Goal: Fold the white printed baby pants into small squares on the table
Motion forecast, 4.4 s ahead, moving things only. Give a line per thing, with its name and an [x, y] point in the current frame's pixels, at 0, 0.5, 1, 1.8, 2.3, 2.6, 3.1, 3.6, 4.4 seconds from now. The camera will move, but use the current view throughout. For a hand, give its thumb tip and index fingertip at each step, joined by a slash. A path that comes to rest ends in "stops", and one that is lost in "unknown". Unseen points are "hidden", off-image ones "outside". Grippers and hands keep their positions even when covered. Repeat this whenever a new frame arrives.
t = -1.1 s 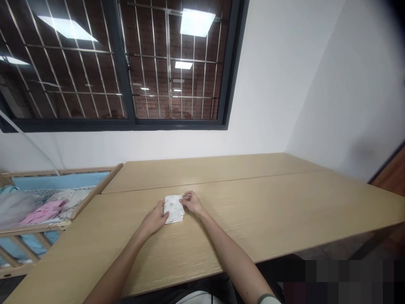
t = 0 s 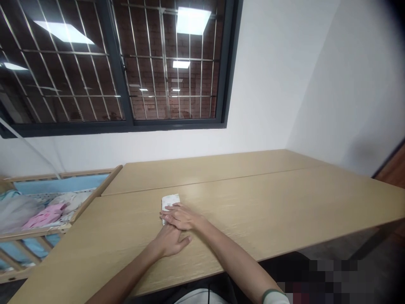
left hand: [190, 238]/[189, 221] [192, 240]/[188, 213] [190, 239]/[191, 218] [165, 206]/[165, 207] [164, 207]/[165, 207] [165, 207]/[166, 208] [164, 206]/[159, 214] [166, 207]/[163, 213] [166, 205]/[162, 211]
right hand: [166, 219]/[158, 218] [167, 208]/[162, 200] [167, 200]/[166, 195] [169, 199]/[167, 195] [170, 199]/[169, 195] [171, 199]/[171, 195] [175, 199]/[174, 192] [175, 200]/[173, 195] [177, 204]/[176, 198]

